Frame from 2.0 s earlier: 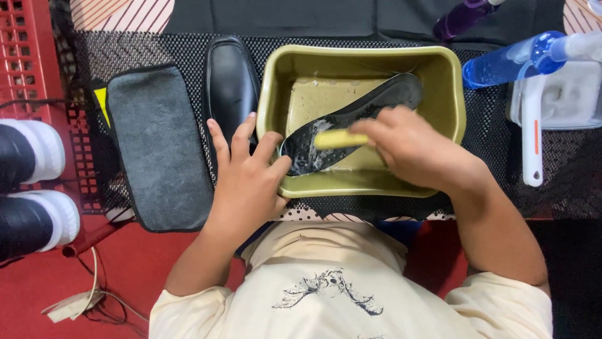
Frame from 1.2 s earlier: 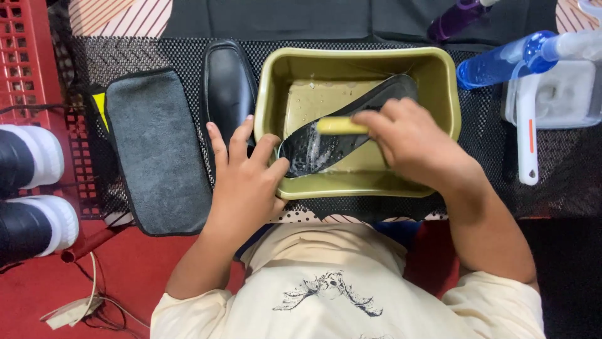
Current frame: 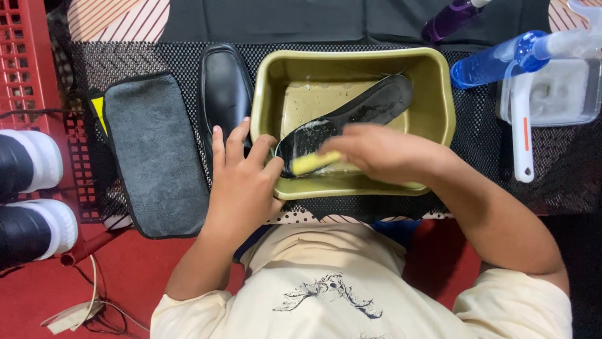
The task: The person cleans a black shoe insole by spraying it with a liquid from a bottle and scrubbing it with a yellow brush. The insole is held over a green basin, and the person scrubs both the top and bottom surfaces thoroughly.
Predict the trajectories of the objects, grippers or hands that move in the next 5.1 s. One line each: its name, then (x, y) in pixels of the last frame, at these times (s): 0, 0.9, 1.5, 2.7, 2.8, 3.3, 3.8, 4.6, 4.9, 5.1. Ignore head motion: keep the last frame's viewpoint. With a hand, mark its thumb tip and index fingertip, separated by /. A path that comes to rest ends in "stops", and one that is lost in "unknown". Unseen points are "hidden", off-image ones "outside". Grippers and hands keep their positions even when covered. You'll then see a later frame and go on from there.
yellow brush: (322, 160) (316, 140) (313, 136) (360, 119) (332, 140) (361, 117) (332, 144) (369, 112) (368, 109) (340, 137)
right hand: (348, 148)/(324, 146) (333, 139)/(322, 138) (332, 132)/(319, 133) (388, 143)/(360, 128) (369, 154)/(344, 140) (380, 144)/(361, 119) (367, 153)/(346, 136) (378, 139)/(364, 120) (379, 137)/(363, 122) (367, 153)/(351, 137)

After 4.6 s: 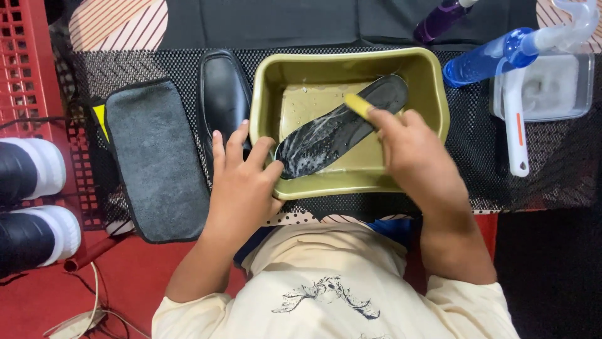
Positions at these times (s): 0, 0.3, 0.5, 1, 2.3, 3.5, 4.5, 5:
yellow brush: (366, 111) (365, 109) (338, 137) (343, 126) (341, 142) (323, 142) (318, 163) (336, 160)
right hand: (376, 137)/(361, 119) (376, 135)/(360, 122) (365, 151)/(349, 136) (361, 139)/(344, 125) (363, 137)/(345, 136) (344, 139)/(324, 138) (344, 153)/(321, 154) (349, 152)/(334, 150)

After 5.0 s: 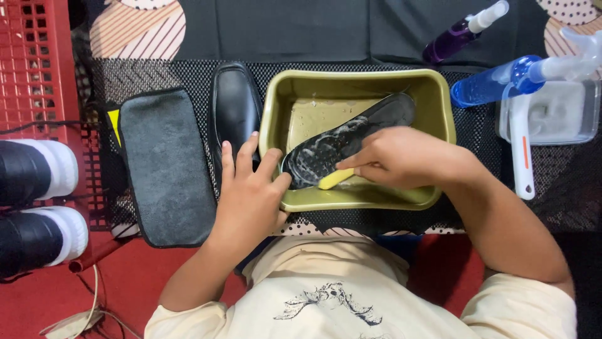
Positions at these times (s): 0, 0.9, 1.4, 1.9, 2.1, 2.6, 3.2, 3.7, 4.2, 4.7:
black shoe insole: (349, 137) (349, 137) (349, 137) (349, 137) (349, 137) (349, 137) (349, 137) (356, 139) (363, 138) (367, 114)
yellow brush: (342, 175) (349, 161) (345, 150) (355, 167) (342, 151) (362, 149) (371, 144) (367, 170) (377, 181) (466, 158)
left hand: (279, 201)/(283, 184) (282, 203)/(282, 183) (284, 204)/(283, 185) (283, 200)/(283, 181) (285, 199)/(283, 181) (284, 198)/(283, 183) (298, 218)/(283, 179) (360, 124)/(342, 125) (371, 97)/(367, 113) (326, 96)/(342, 94)
right hand: (355, 168)/(341, 165) (367, 159)/(346, 152) (369, 158)/(349, 151) (376, 160)/(354, 154) (365, 160)/(345, 150) (385, 164)/(369, 149) (394, 153)/(375, 137) (385, 175)/(362, 163) (395, 185)/(376, 176) (455, 181)/(486, 158)

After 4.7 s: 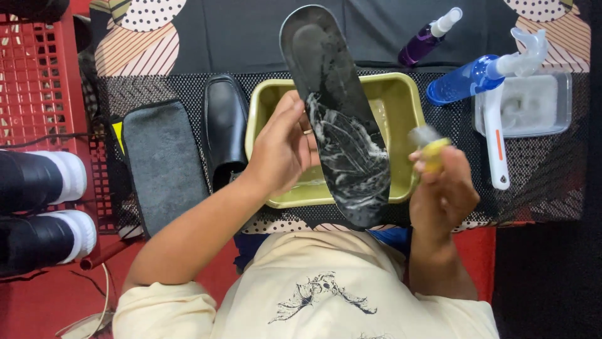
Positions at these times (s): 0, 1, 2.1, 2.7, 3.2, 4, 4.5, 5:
black shoe insole: (339, 118) (288, 153) (330, 141) (328, 141) (328, 141) (342, 167) (317, 172) (338, 173)
yellow brush: (432, 153) (458, 125) (316, 175) (319, 164) (318, 154) (370, 148) (370, 148) (341, 168)
left hand: (300, 104)/(316, 101) (174, 162)/(265, 106) (279, 166)/(297, 137) (273, 155)/(295, 133) (287, 163)/(298, 132) (329, 142)/(344, 142) (293, 192)/(311, 142) (307, 193)/(328, 149)
right hand: (424, 175)/(448, 153) (438, 146)/(470, 118) (346, 188)/(326, 171) (346, 183)/(325, 159) (341, 176)/(321, 149) (392, 175)/(379, 142) (393, 172)/(380, 143) (366, 182)/(350, 164)

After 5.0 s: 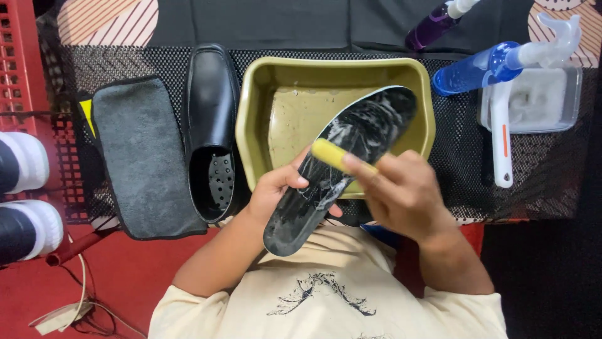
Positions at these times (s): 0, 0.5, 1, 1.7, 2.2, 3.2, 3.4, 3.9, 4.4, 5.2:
black shoe insole: (337, 165) (333, 158) (327, 159) (326, 155) (324, 161) (322, 153) (325, 153) stops
yellow brush: (341, 160) (345, 148) (339, 153) (382, 123) (384, 125) (358, 151) (354, 152) (357, 149) (378, 128) (346, 142)
left hand: (302, 186)/(327, 138) (305, 192)/(326, 132) (295, 174)/(321, 122) (301, 170)/(324, 119) (300, 176)/(324, 126) (294, 172)/(316, 122) (298, 169)/(324, 118) (295, 171)/(320, 120) (295, 171)/(321, 120) (296, 175)/(320, 125)
right hand: (368, 176)/(351, 156) (368, 170)/(349, 148) (365, 176)/(345, 154) (392, 158)/(381, 128) (396, 159)/(383, 132) (381, 176)/(360, 152) (379, 173)/(361, 153) (383, 174)/(366, 151) (397, 158)/(382, 132) (371, 167)/(356, 145)

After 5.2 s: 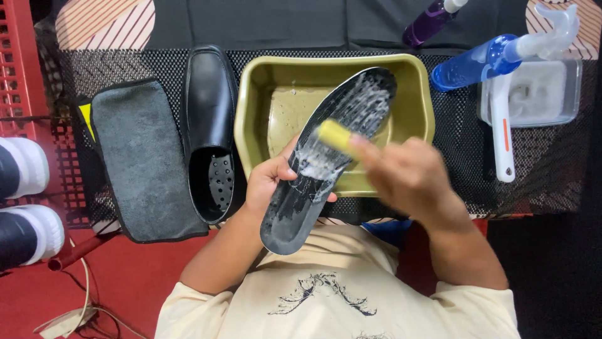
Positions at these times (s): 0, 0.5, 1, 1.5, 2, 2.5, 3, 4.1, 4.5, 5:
yellow brush: (345, 141) (352, 119) (356, 110) (326, 162) (381, 87) (361, 113) (396, 102) (369, 151) (369, 149) (409, 114)
left hand: (296, 175)/(319, 125) (302, 178)/(320, 117) (299, 182)/(323, 122) (294, 180)/(319, 121) (296, 186)/(324, 124) (294, 185)/(322, 121) (297, 183)/(324, 118) (291, 178)/(323, 116) (291, 178)/(325, 117) (291, 182)/(331, 122)
right hand: (370, 165)/(355, 144) (373, 149)/(357, 126) (371, 146)/(355, 120) (360, 173)/(340, 153) (391, 122)/(381, 94) (386, 135)/(372, 108) (410, 137)/(398, 108) (397, 167)/(381, 146) (398, 161)/(383, 145) (417, 141)/(406, 117)

